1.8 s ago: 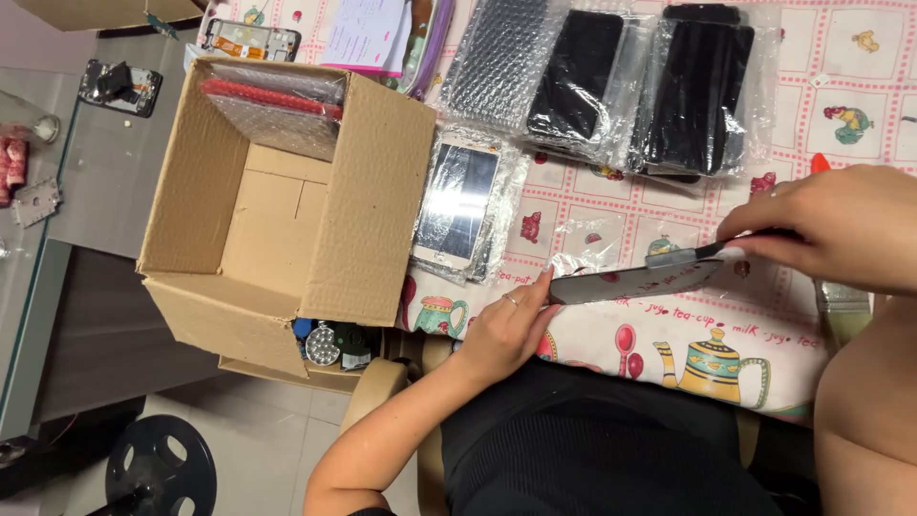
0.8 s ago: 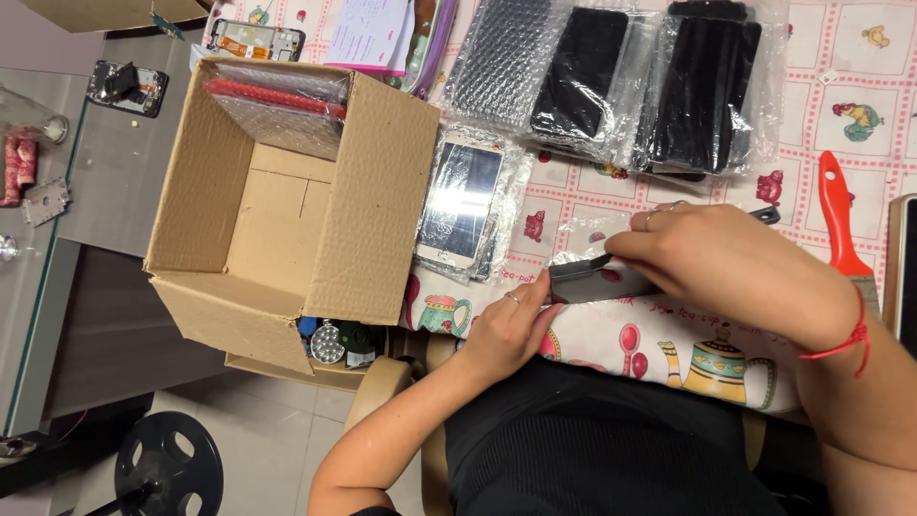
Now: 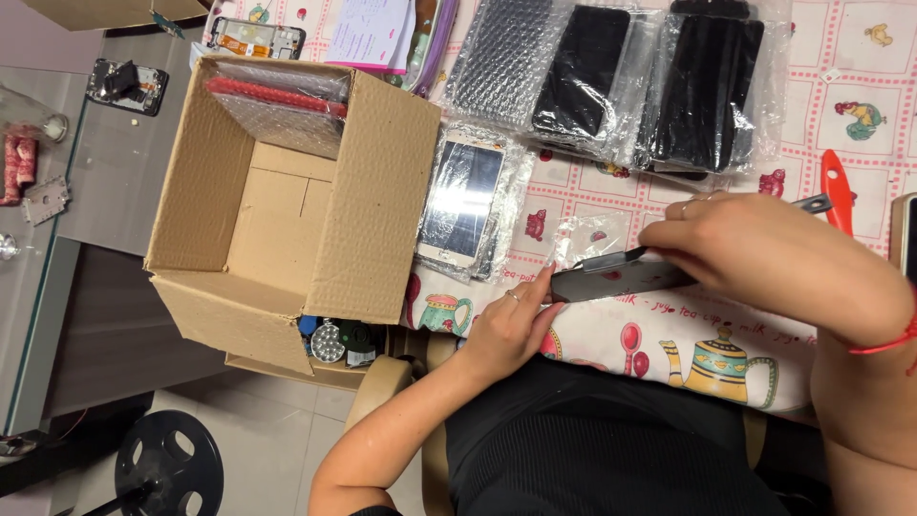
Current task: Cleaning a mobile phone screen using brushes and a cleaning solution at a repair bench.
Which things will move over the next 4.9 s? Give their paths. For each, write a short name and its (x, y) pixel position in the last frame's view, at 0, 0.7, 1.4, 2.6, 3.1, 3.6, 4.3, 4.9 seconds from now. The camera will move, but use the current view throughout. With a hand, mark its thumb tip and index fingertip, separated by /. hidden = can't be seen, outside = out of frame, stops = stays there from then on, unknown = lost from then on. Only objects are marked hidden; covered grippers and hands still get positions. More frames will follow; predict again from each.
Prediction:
small black brush: (652, 249) (768, 227) (633, 250) (673, 244) (628, 253) (811, 250) (760, 275) (604, 297)
right hand: (670, 259)/(682, 263) (778, 229)/(751, 220) (640, 256)/(629, 253) (690, 248)/(665, 244) (646, 263)/(622, 248) (830, 253)/(808, 238) (773, 286)/(759, 258) (619, 320)/(610, 291)

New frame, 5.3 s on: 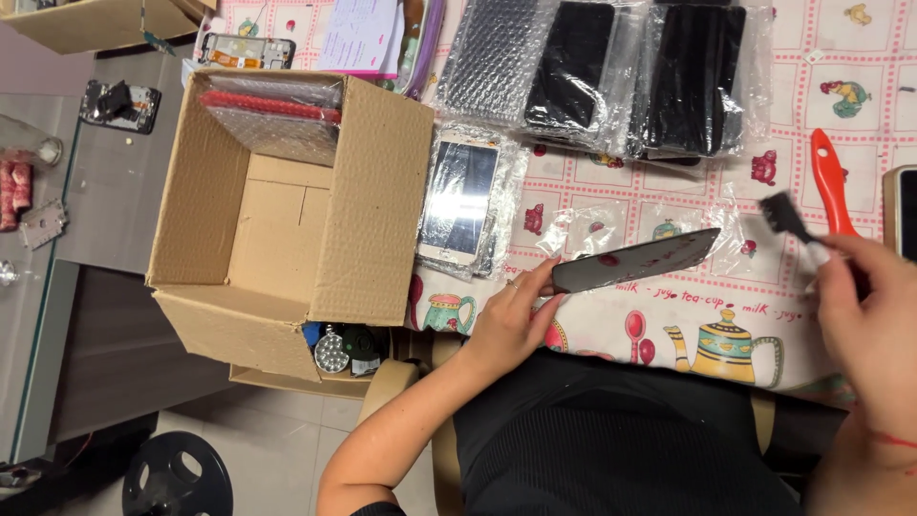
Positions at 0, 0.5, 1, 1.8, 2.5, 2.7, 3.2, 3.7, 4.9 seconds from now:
black phone screen panel: (636, 261) (611, 244) (589, 232) (617, 252) (607, 257) (622, 244) (625, 247) (622, 248) (617, 250)
small black brush: (817, 248) (727, 279) (745, 296) (760, 255) (713, 241) (644, 282) (646, 290) (643, 290) (625, 301)
left hand: (560, 298)/(557, 262) (547, 285)/(529, 240) (533, 231)/(535, 199) (606, 269)/(596, 248) (608, 269)/(611, 245) (597, 268)/(611, 246) (601, 273)/(615, 253) stops
right hand: (829, 260)/(817, 239) (715, 285)/(711, 255) (732, 312)/(722, 266) (754, 263)/(743, 241) (719, 253)/(733, 241) (649, 304)/(655, 277) (651, 311)/(659, 291) (652, 316)/(657, 289) (634, 328)/(640, 301)

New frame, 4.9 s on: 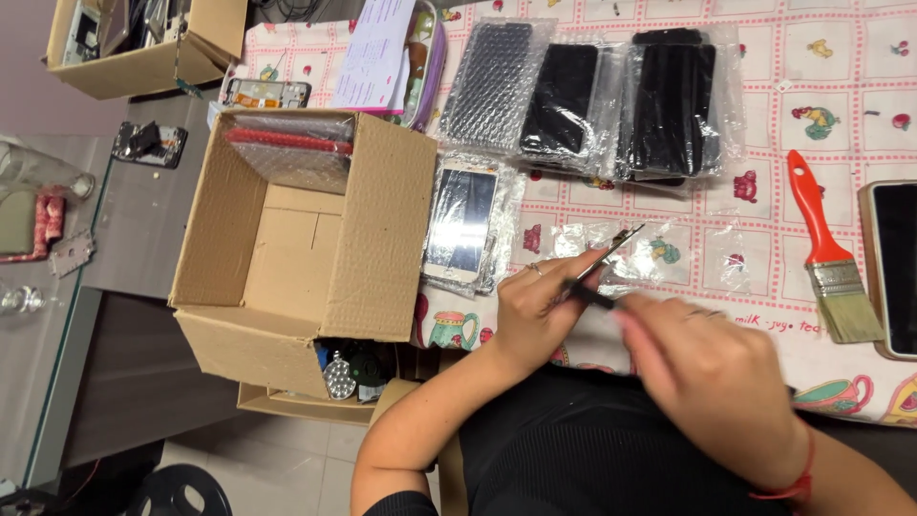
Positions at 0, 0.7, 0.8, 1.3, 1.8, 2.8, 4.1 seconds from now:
black phone screen panel: (603, 258) (607, 251) (600, 256) (601, 260) (597, 246) (641, 265) (642, 270)
small black brush: (612, 304) (622, 280) (607, 297) (655, 262) (685, 248) (782, 248) (764, 235)
left hand: (596, 278)/(600, 254) (587, 278)/(598, 253) (596, 276)/(598, 250) (599, 271)/(602, 252) (595, 272)/(594, 250) (599, 290)/(608, 270) (597, 294)/(612, 275)
right hand: (621, 330)/(625, 304) (630, 302)/(635, 282) (616, 317)/(619, 296) (671, 280)/(668, 264) (708, 268)/(698, 258) (781, 248)/(775, 219) (776, 240)/(757, 222)

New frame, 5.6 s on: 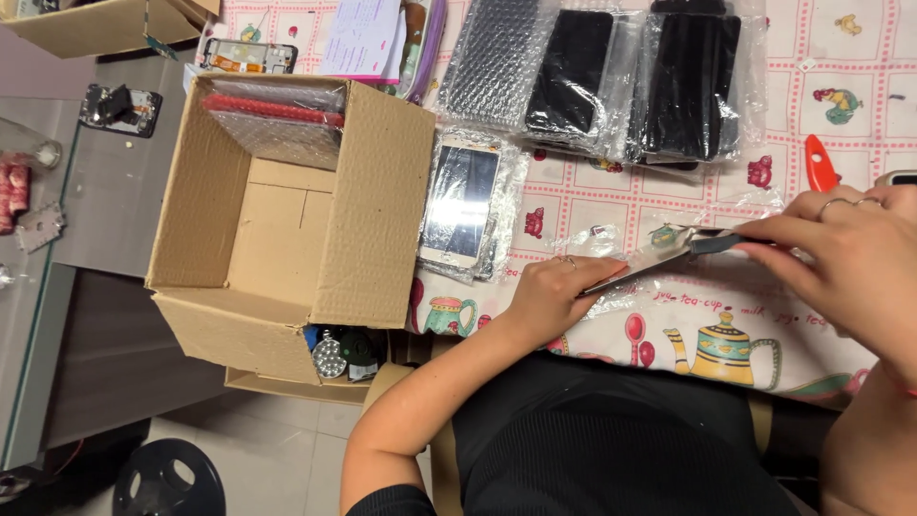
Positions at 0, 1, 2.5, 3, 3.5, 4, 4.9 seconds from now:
black phone screen panel: (652, 264) (649, 256) (656, 262) (620, 233) (609, 257) (613, 261) (616, 261)
small black brush: (752, 239) (729, 242) (698, 271) (780, 242) (728, 260) (758, 248) (715, 262)
left hand: (600, 284)/(621, 268) (609, 281)/(615, 264) (605, 285)/(617, 268) (593, 258)/(590, 237) (589, 270)/(591, 253) (596, 271)/(605, 255) (602, 276)/(612, 256)
right hand: (744, 247)/(745, 232) (717, 257)/(719, 238) (677, 287)/(676, 262) (714, 255)/(749, 203) (671, 277)/(691, 223) (740, 244)/(730, 207) (705, 265)/(694, 226)

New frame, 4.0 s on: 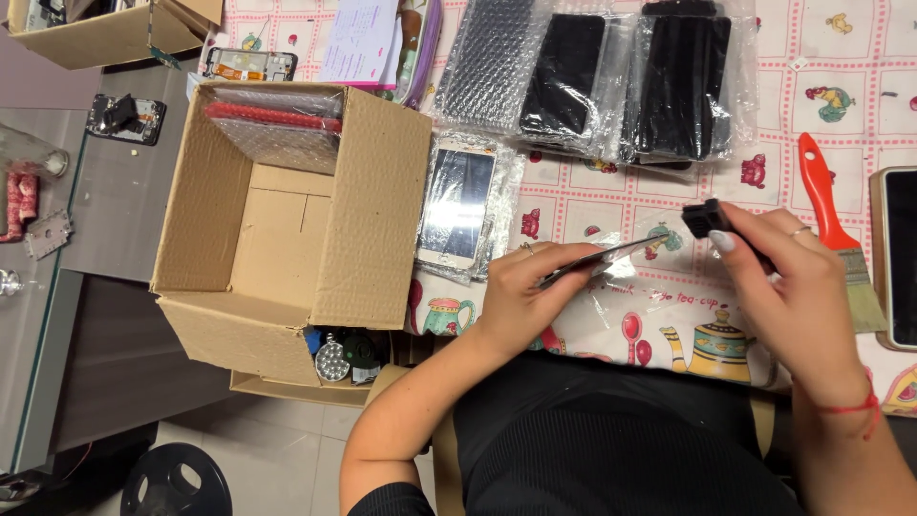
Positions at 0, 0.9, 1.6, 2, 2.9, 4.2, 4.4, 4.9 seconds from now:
black phone screen panel: (602, 258) (604, 257) (610, 272) (631, 270) (621, 287) (642, 285) (638, 286) (636, 259)
small black brush: (745, 244) (701, 257) (679, 268) (721, 244) (705, 274) (741, 263) (730, 271) (748, 263)
left hand: (586, 268)/(594, 252) (591, 272)/(600, 252) (598, 280)/(606, 260) (591, 284)/(614, 267) (596, 286)/(614, 272) (603, 285)/(628, 278) (610, 287)/(627, 278) (599, 276)/(611, 257)
right hand: (728, 239)/(718, 204) (691, 260)/(679, 222) (672, 270)/(658, 236) (721, 258)/(700, 226) (687, 298)/(648, 269) (734, 272)/(724, 250) (713, 291)/(700, 257) (741, 270)/(734, 244)

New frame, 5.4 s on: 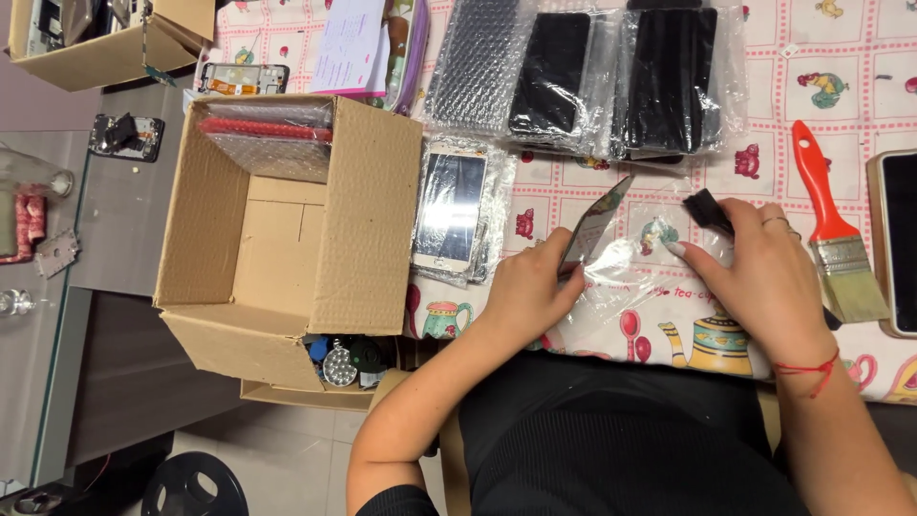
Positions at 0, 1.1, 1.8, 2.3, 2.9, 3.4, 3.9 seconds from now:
black phone screen panel: (596, 224) (648, 246) stops
small black brush: (738, 236) (758, 243) (681, 298) (675, 308) (757, 249) (750, 255) (648, 326)
left hand: (578, 272)/(568, 251) (597, 285)/(608, 268) (607, 281)/(607, 275) (599, 282)/(612, 272) (608, 276)/(607, 278) stops
right hand: (679, 250)/(723, 204) (745, 244)/(734, 204) (673, 310)/(659, 275) (655, 317)/(650, 287) (736, 247)/(732, 224) (731, 262)/(730, 236) (627, 338)/(626, 316)

